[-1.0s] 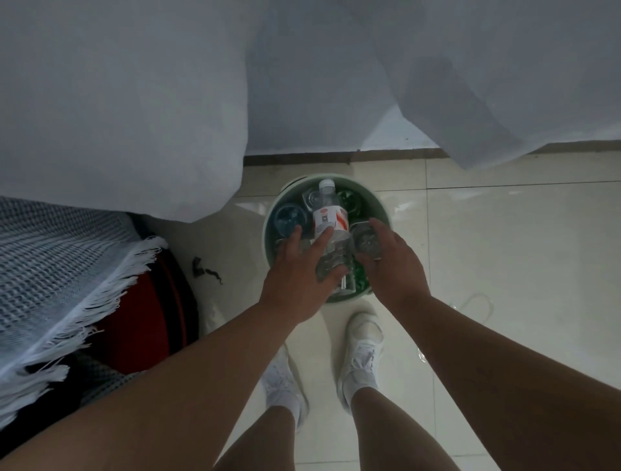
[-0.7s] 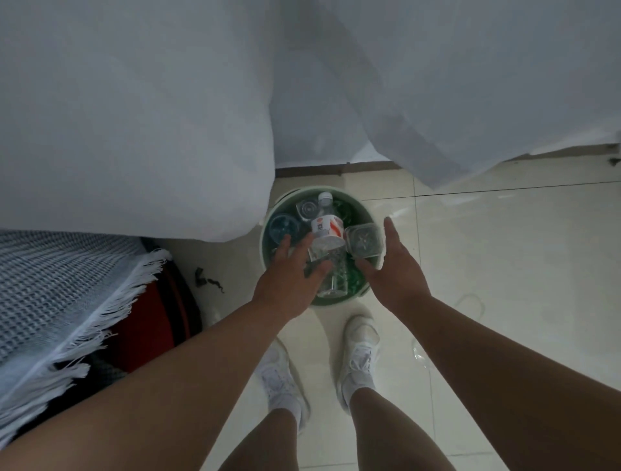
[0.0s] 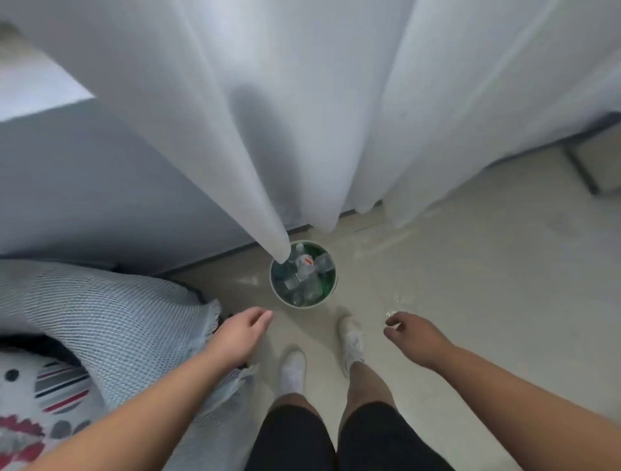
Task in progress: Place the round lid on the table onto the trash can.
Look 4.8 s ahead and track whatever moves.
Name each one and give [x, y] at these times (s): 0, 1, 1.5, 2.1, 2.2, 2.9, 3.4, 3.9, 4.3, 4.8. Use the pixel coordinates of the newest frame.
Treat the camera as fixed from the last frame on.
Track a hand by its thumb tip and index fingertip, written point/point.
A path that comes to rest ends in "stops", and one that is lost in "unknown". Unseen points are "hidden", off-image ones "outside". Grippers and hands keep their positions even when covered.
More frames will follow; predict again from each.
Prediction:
left hand: [270, 311]/[271, 316] [446, 418]/[440, 420] [537, 444]/[526, 447] unknown
right hand: [386, 329]/[386, 325] outside outside unknown

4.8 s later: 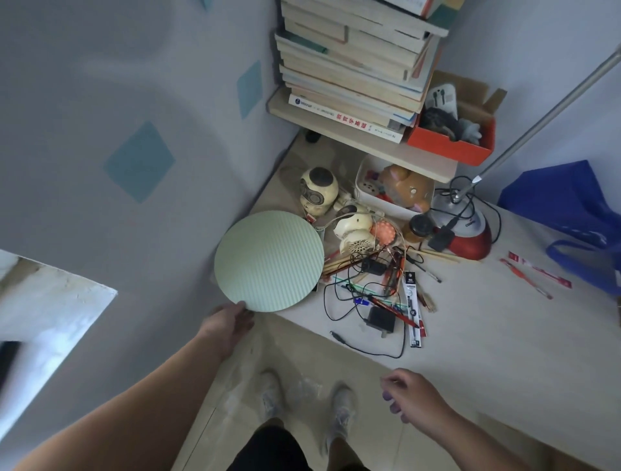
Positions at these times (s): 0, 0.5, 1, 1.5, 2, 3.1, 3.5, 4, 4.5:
round pale green ribbed lid: [269, 260] [273, 247] [305, 393] outside outside hidden hidden hidden outside
left hand: [246, 306]/[243, 306] [247, 302]/[242, 303] outside outside outside unknown
right hand: [385, 387]/[383, 394] [378, 361]/[373, 361] [355, 318]/[339, 336] outside outside unknown

